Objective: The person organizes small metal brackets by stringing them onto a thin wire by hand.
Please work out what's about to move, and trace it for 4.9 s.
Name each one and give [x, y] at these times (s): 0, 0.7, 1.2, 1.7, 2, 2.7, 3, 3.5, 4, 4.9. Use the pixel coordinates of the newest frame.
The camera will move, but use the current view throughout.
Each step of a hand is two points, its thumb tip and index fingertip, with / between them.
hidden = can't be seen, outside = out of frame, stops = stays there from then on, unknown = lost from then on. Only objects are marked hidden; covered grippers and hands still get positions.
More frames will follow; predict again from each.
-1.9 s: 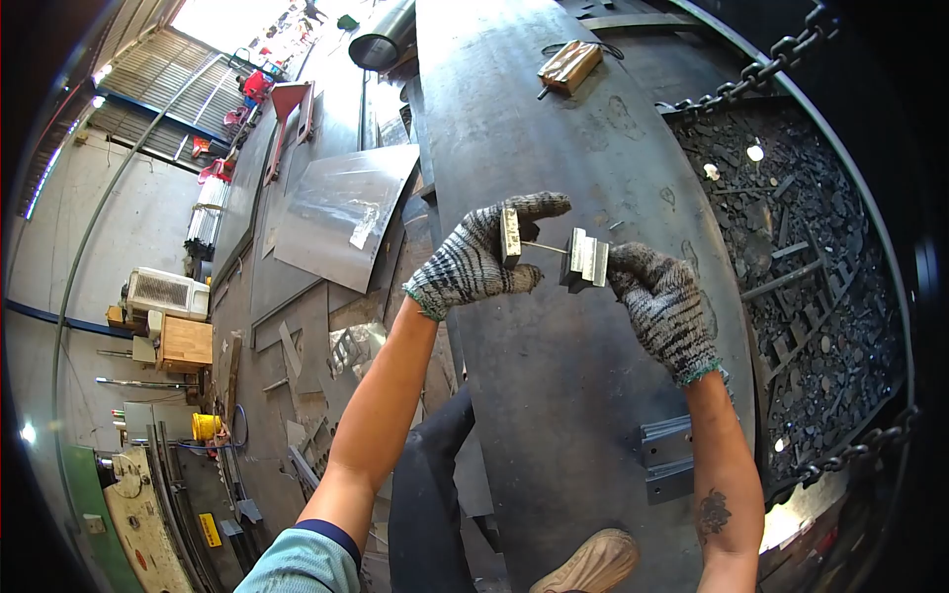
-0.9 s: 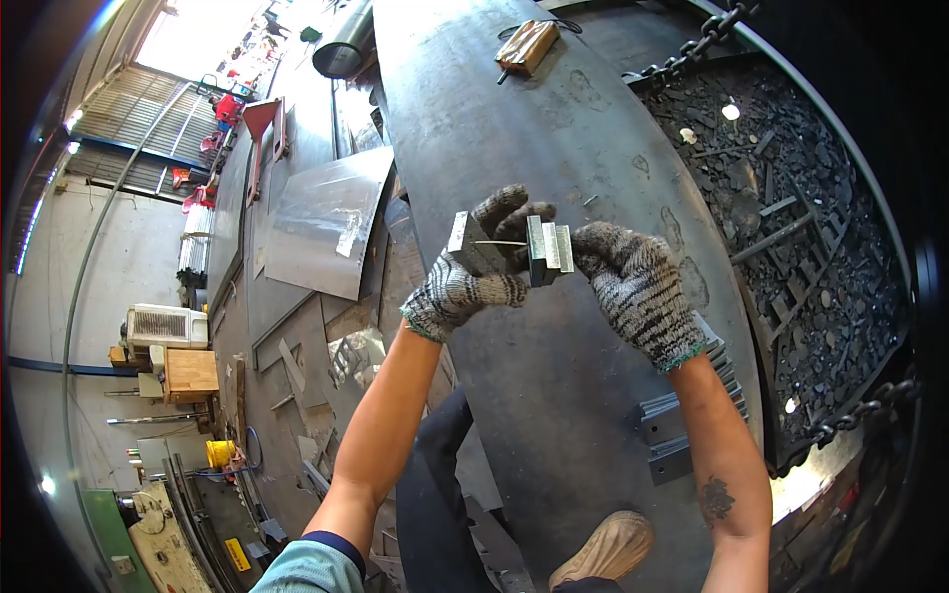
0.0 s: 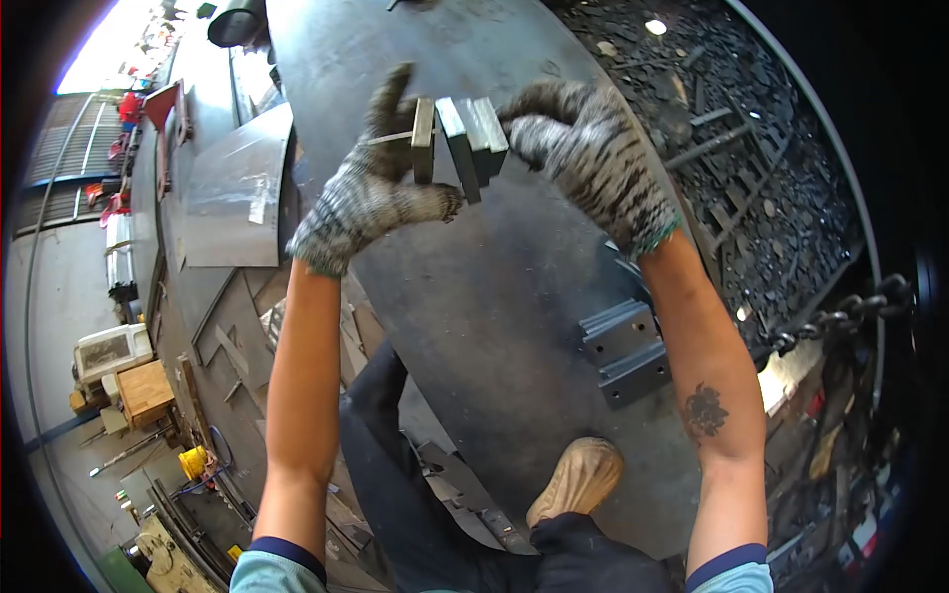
thin wire strung with metal brackets: [477, 139] [685, 316] [680, 325] [473, 186] [468, 192] [477, 191] [508, 173] [617, 284] [685, 278] [680, 355]
small steel bracket: [423, 139] [591, 124] [547, 107] [432, 199] [431, 207] [428, 202] hidden hidden hidden hidden
small bunch of steel brackets: [635, 375] [557, 339] [463, 297] [316, 240] [315, 240] [362, 223] [370, 211] [390, 129] hidden hidden
left hand: [457, 210]/[411, 79] [660, 364]/[661, 334] [521, 351]/[487, 248] [381, 269]/[315, 189] [396, 274]/[308, 183] [437, 282]/[361, 162] [444, 277]/[347, 143] [539, 296]/[227, 20] unknown
right hand: [517, 128]/[503, 123] [688, 107]/[654, 78] [635, 101]/[612, 92] [514, 175]/[500, 170] [519, 184]/[501, 168] [535, 196]/[516, 170] [551, 187]/[537, 154] [597, 158]/[592, 112] [791, 185]/[765, 120] [672, 173]/[685, 105]

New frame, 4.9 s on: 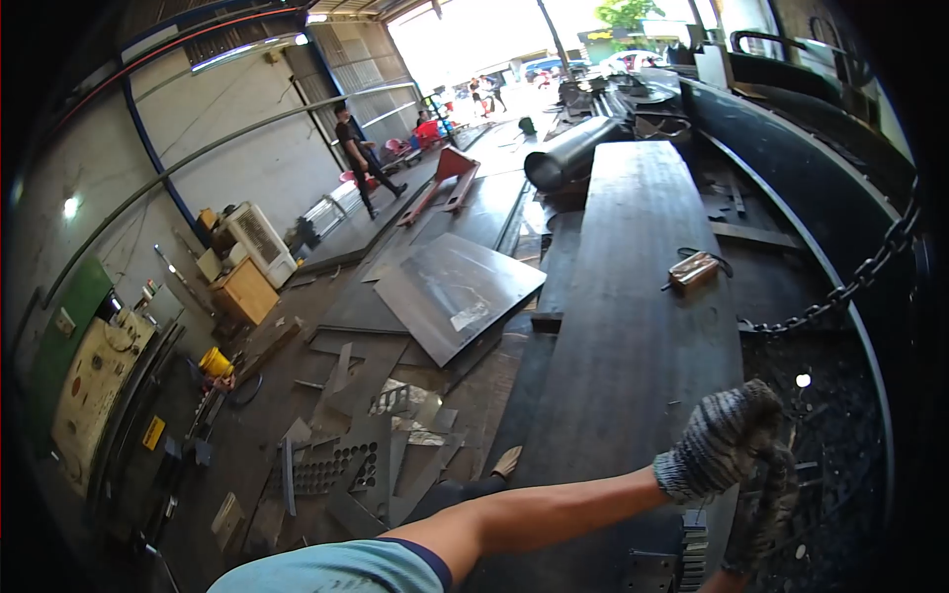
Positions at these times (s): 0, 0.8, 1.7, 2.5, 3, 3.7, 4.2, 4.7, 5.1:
thin wire strung with metal brackets: [692, 546] [692, 571] [606, 409] [701, 546] stops
stack of steel brackets: [647, 586] [647, 586] hidden [632, 592] [631, 583] [627, 592] [622, 591] [601, 588] [588, 571]
left hand: [766, 425]/[769, 406] [770, 424]/[771, 403] [656, 572]/[665, 555] [633, 556]/[630, 580] [632, 584]/[627, 569] [624, 585]/[626, 581] [612, 585]/[614, 571] [587, 577]/[594, 579] [566, 589]/[585, 558]
right hand: [734, 468]/[757, 440] [731, 468]/[716, 466] [677, 437]/[677, 434] [643, 590]/[678, 580] [642, 589]/[684, 569] outside/[675, 587] outside/[651, 589] [587, 590]/[632, 581] [562, 576]/[595, 560]

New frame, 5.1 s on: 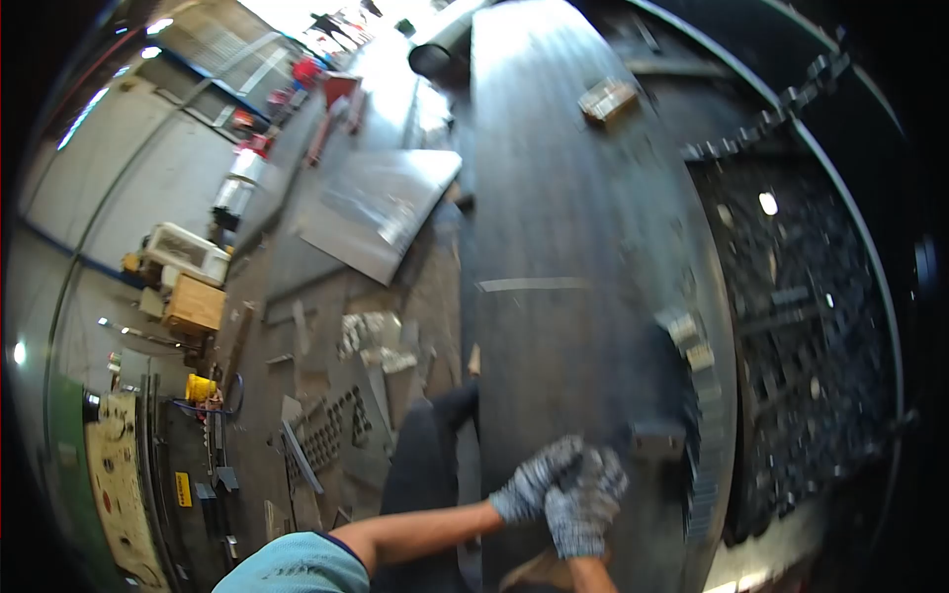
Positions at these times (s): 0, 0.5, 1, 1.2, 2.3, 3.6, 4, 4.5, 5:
thin wire strung with metal brackets: [709, 400] [709, 400] [709, 400] [709, 400] [714, 332] [724, 345] [721, 343] [714, 335] [714, 352]
stack of steel brackets: [587, 466] [584, 474] [540, 305] [527, 306] [529, 298] [522, 295] [539, 296] [538, 287] [524, 293]
left hand: [571, 491]/[579, 452] [577, 484]/[592, 450] [541, 322]/[539, 278] [542, 331]/[525, 280] [549, 310]/[533, 278] [543, 300]/[519, 278] [547, 312]/[539, 280] [536, 272]/[526, 266] [471, 269]/[504, 270]
right hand: [559, 480]/[589, 453] [594, 486]/[601, 453] [553, 323]/[563, 293] [557, 328]/[552, 293] [578, 271]/[577, 264] [596, 277]/[593, 274] [585, 291]/[584, 287] [581, 283]/[585, 283] [579, 280]/[581, 280]

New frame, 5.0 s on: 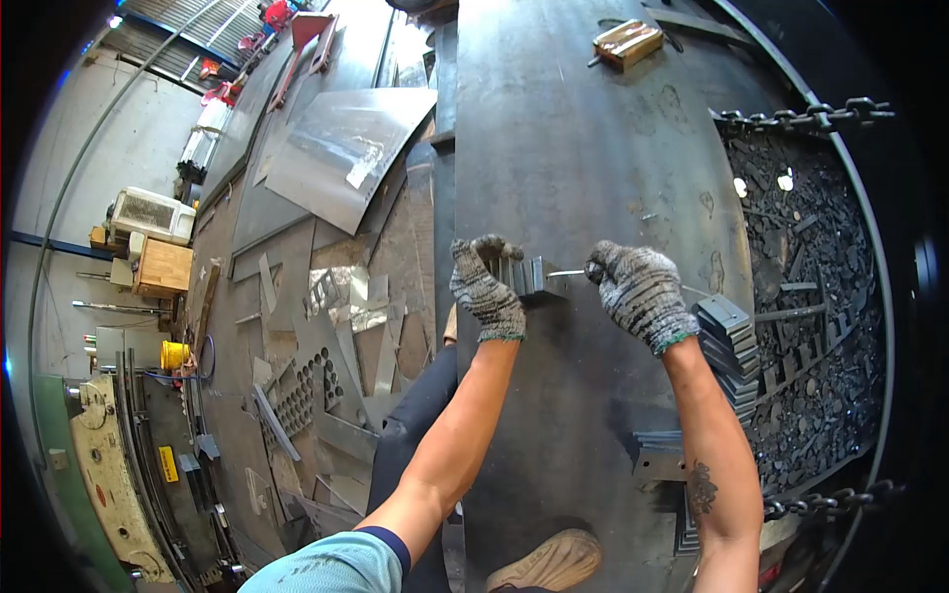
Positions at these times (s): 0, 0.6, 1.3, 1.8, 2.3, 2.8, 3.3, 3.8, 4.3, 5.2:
thin wire strung with metal brackets: [733, 356] [731, 364] [730, 350] [726, 347] [712, 410] [709, 409] [750, 426] [700, 416] [748, 430] [734, 398]
stack of steel brackets: [522, 276] [538, 256] [549, 254] [559, 258] [589, 251] [615, 251] [710, 306] [660, 279] [683, 313] [683, 313]
stack of steel brackets: [660, 457] [660, 457] [660, 457] [660, 457] [660, 457] [660, 457] [660, 457] [660, 457] [678, 462] [519, 423]
left hand: [451, 242]/[495, 243] [456, 242]/[497, 236] [473, 227]/[523, 222] [484, 234]/[526, 228] [505, 220]/[541, 205] [520, 227]/[549, 219] [557, 186]/[576, 157] [529, 221]/[540, 208] [680, 487]/[711, 441] [532, 420]/[538, 406]
right hand: [598, 268]/[599, 266] [593, 263]/[598, 262] [599, 252]/[605, 250] [596, 257]/[601, 251] [674, 257]/[682, 252] [666, 268]/[664, 262] [846, 347]/[849, 327] [768, 549]/[774, 537] [712, 540]/[717, 526] [622, 423]/[628, 388]

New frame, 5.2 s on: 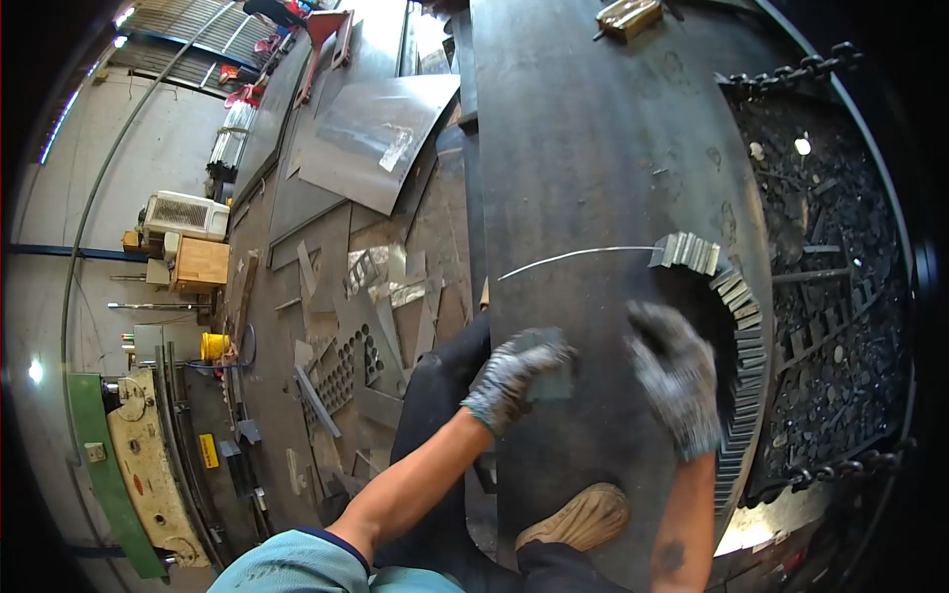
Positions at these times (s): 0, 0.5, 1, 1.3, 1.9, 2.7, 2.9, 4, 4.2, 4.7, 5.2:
thin wire strung with metal brackets: [741, 319] [728, 301] [755, 336] [751, 303] [748, 290] [750, 310] [747, 304] [783, 363] stops
stack of steel brackets: [546, 365] [483, 326] [477, 297] [500, 295] [511, 269] [504, 270] [503, 259] [694, 136] [672, 106] [618, 104] [657, 138]
left hand: [555, 353]/[561, 343] [476, 319]/[492, 301] [511, 299]/[506, 290] [539, 306]/[530, 288] [527, 273]/[505, 241] [538, 286]/[508, 245] [540, 279]/[507, 230] [751, 204]/[725, 108] [712, 138]/[694, 75] [682, 140]/[683, 66] [716, 178]/[685, 99]
right hand: [635, 345]/[638, 311] [540, 278]/[542, 265] [544, 282]/[545, 270] [547, 279]/[548, 266] [588, 246]/[587, 241] [585, 258]/[583, 254] [582, 241]/[581, 235] [709, 175]/[704, 155] [708, 179]/[726, 136] [714, 202]/[708, 147] [686, 170]/[693, 146]

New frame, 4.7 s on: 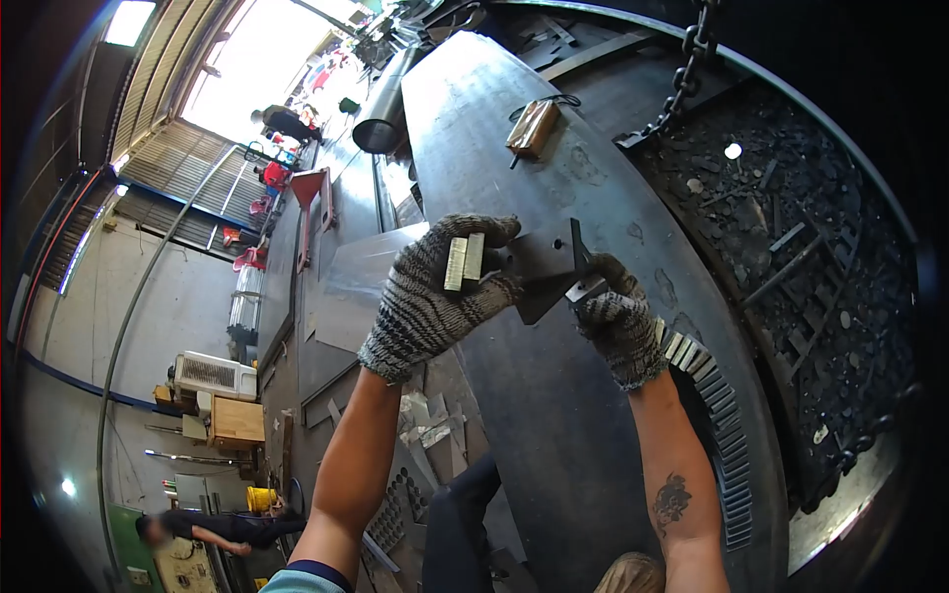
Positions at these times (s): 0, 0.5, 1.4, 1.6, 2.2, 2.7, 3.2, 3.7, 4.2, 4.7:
thin wire strung with metal brackets: [722, 403] [720, 402] [719, 397] [717, 396] [713, 388] [714, 395] [687, 371] [688, 394] [672, 382] [688, 381]
stack of steel brackets: [497, 264] [542, 271] [503, 303] [537, 305] [508, 314] [538, 307] [592, 354] [575, 355] hidden hidden
single steel bracket: hidden hidden hidden hidden hidden hidden hidden [625, 434] [475, 422] [506, 397]
left hand: [517, 295]/[505, 231] [567, 300]/[522, 251] [513, 323]/[467, 288] [560, 348]/[525, 294] [521, 361]/[513, 288] [540, 334]/[522, 270] [531, 336]/[537, 326] [532, 370]/[530, 344] [539, 392]/[542, 356] [541, 389]/[536, 365]
right hand: [595, 306]/[580, 260] [568, 289]/[573, 263] [561, 317]/[566, 281] [562, 317]/[572, 269] [547, 342]/[545, 291] [557, 340]/[559, 282] [657, 434]/[661, 392] [618, 457]/[629, 417] [480, 442]/[465, 397] [507, 409]/[506, 370]

